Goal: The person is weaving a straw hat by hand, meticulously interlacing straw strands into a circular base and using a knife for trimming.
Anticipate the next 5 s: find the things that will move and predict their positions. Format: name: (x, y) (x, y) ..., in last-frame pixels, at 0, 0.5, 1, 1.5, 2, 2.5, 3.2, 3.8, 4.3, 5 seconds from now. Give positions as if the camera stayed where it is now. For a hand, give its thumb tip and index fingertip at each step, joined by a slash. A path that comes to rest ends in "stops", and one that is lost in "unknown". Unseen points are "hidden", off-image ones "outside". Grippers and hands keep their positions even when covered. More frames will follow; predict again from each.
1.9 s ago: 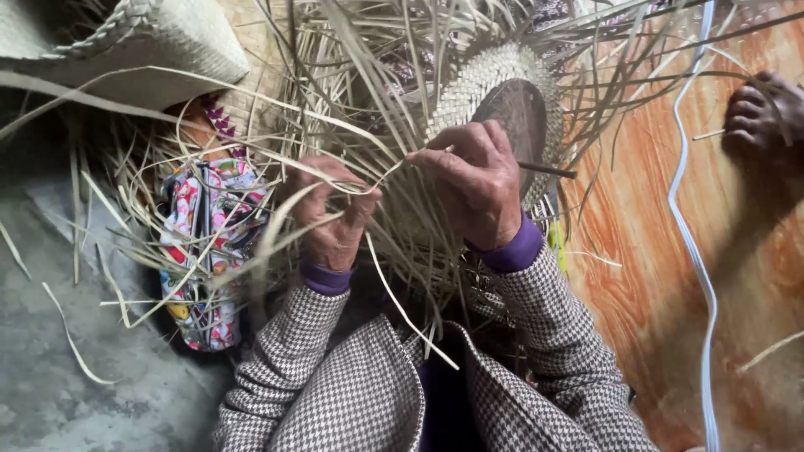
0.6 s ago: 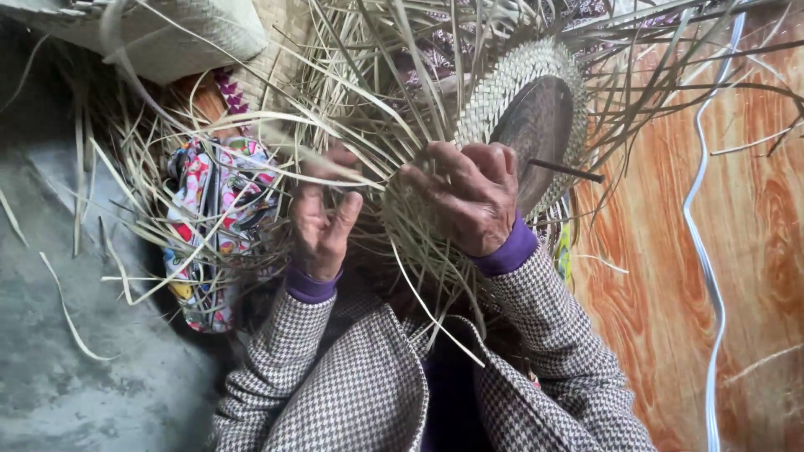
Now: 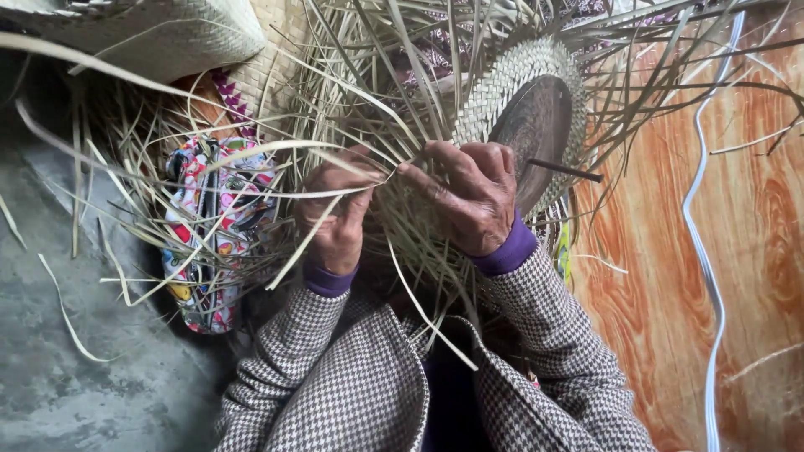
left hand: (372, 176)/(374, 178) (205, 204)/(170, 176) (390, 175)/(370, 177) (322, 195)/(320, 203) (187, 249)/(191, 252) (373, 184)/(358, 180) (376, 179)/(358, 184) (370, 180)/(361, 184) (376, 187)/(375, 200) (374, 183)/(371, 202)
right hand: (419, 199)/(400, 169) (415, 179)/(402, 166) (426, 189)/(403, 172) (422, 190)/(404, 171) (407, 179)/(403, 163) (420, 186)/(404, 171) (473, 179)/(467, 167) (470, 183)/(469, 163) (469, 182)/(468, 163) (469, 176)/(467, 161)

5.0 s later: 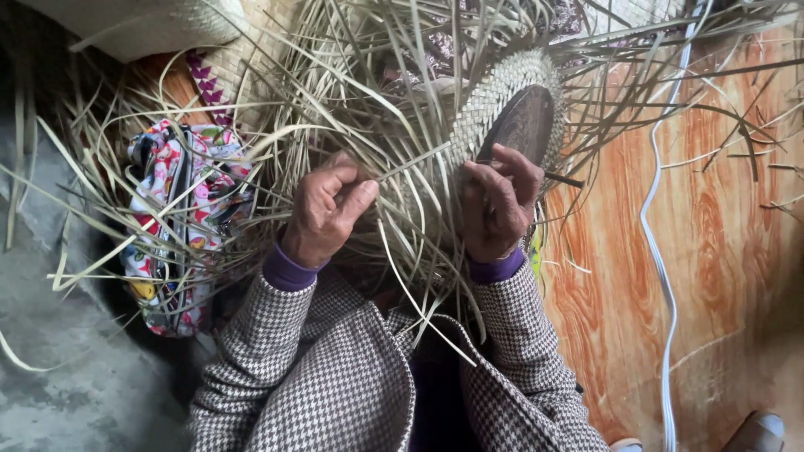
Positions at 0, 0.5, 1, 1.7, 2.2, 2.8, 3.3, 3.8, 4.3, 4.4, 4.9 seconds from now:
partly woven straw hat on a round wooden form: (490, 151) (486, 150) (480, 149) (471, 155) (463, 158) (467, 152) (464, 149) (463, 148) (459, 148) (461, 147) (461, 154)
left hand: (371, 179)/(365, 199) (373, 176)/(371, 195) (375, 178)/(372, 196) (373, 174)/(368, 193) (378, 176)/(374, 191) (378, 178)/(387, 183) (371, 174)/(381, 180) (373, 171)/(380, 175) (374, 175)/(378, 181) (376, 176)/(383, 181) (386, 177)/(381, 188)
right hand: (468, 179)/(467, 164) (452, 198)/(450, 196) (403, 209)/(444, 207) (428, 207)/(439, 191) (354, 174)/(354, 164) (396, 232)/(384, 233) (384, 193)/(393, 198) (385, 191)/(396, 187) (378, 194)/(383, 205) (374, 194)/(387, 203) (370, 175)/(374, 180)

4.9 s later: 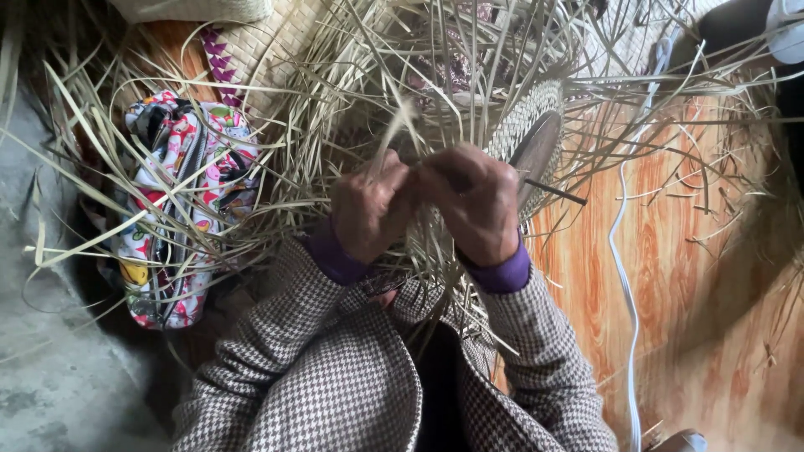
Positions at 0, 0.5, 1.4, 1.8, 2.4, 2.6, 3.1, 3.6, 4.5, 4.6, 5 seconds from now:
left hand: (422, 177)/(410, 188) (414, 175)/(410, 182) (419, 172)/(413, 185) (414, 170)/(413, 160) (416, 170)/(414, 175) (425, 176)/(417, 182) (417, 168)/(419, 164) (429, 179)/(418, 179) (430, 185)/(432, 179) (428, 181)/(428, 179) (422, 170)/(423, 169)
right hand: (417, 173)/(418, 179) (444, 186)/(442, 185) (431, 216)/(424, 223) (425, 192)/(433, 193) (439, 204)/(444, 203) (432, 183)/(436, 188) (457, 178)/(470, 176) (423, 145)/(431, 154) (431, 219)/(423, 221) (432, 218)/(425, 221) (444, 204)/(443, 202)

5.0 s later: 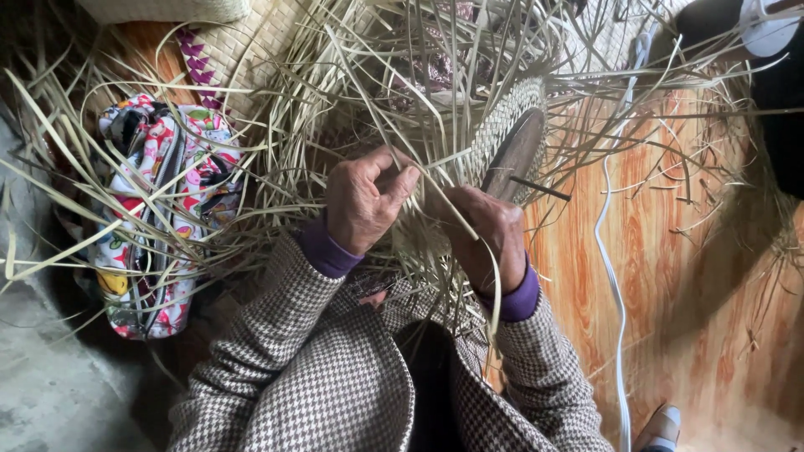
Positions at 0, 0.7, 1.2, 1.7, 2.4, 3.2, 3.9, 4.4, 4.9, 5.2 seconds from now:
left hand: (410, 170)/(411, 170) (428, 177)/(413, 183) (420, 166)/(420, 161) (433, 166)/(428, 162) (416, 151)/(410, 172) (403, 160)/(400, 155) (420, 158)/(422, 155) (418, 161)/(423, 157) (427, 161)/(428, 158) (415, 163)/(415, 159)
right hand: (433, 204)/(432, 202) (432, 168)/(424, 159) (472, 194)/(481, 132) (425, 158)/(429, 158) (410, 235)/(396, 220) (411, 241)/(392, 214) (454, 227)/(452, 221) (441, 206)/(442, 202) (423, 139)/(417, 137) (480, 173)/(478, 128)

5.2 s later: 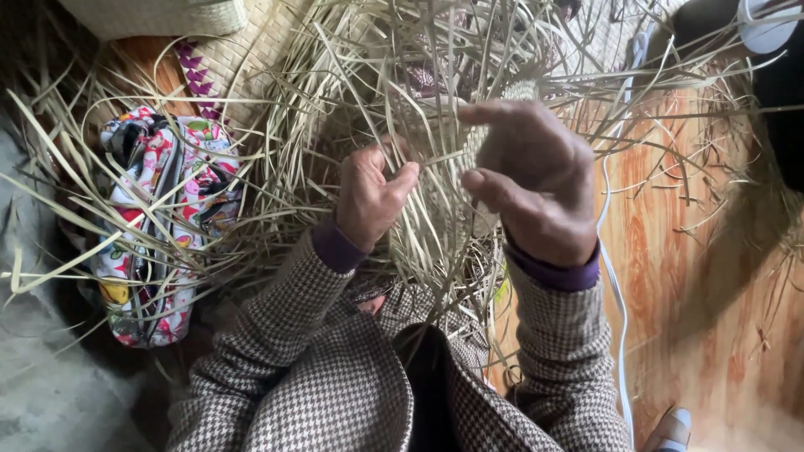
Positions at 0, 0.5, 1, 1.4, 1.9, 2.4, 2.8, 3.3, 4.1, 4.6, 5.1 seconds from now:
partly woven straw hat on a round wooden form: (484, 166) (491, 164) (488, 163) (487, 163) (488, 161) (491, 165) (490, 154) (491, 154) (506, 162) (512, 160) (506, 157)
left hand: (408, 167)/(409, 163) (436, 174)/(435, 177) (421, 154)/(420, 178) (420, 171)/(422, 172) (414, 167)/(417, 158) (417, 154)/(417, 157) (428, 160)/(429, 163) (423, 151)/(422, 159) (428, 157)/(419, 149) (408, 176)/(433, 157) (424, 170)/(407, 181)
right hand: (464, 172)/(459, 129) (424, 141)/(423, 142) (412, 153)/(416, 152) (409, 134)/(415, 136) (432, 217)/(435, 220) (478, 224)/(469, 225) (433, 179)/(451, 179) (433, 191)/(434, 185) (493, 186)/(497, 145) (438, 147)/(435, 138) (448, 170)/(453, 169)

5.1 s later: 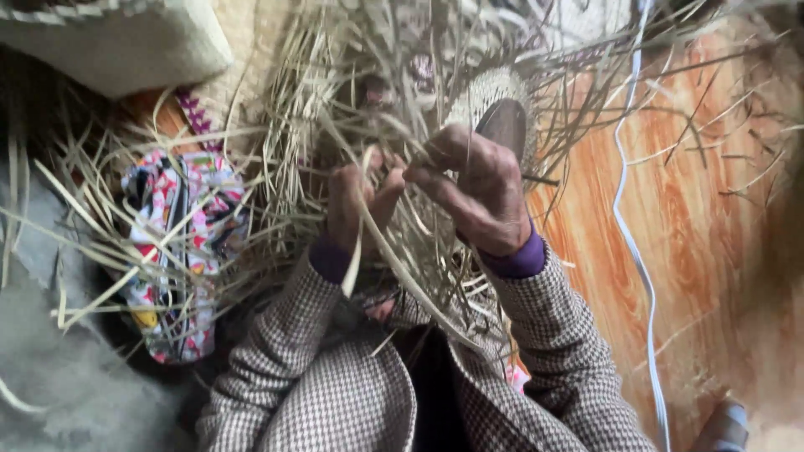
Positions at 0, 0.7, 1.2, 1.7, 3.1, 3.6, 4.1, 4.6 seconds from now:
left hand: (397, 182)/(387, 193) (411, 167)/(406, 172) (406, 168)/(402, 167) (391, 158)/(336, 143) (401, 178)/(389, 171) (399, 178)/(397, 184) (403, 180)/(402, 181) (417, 170)/(405, 171)
right hand: (405, 183)/(411, 182) (403, 207)/(409, 209) (444, 238)/(477, 208) (438, 186)/(444, 184) (429, 193)/(432, 201) (422, 198)/(436, 200) (415, 211)/(417, 219) (415, 174)/(408, 167)

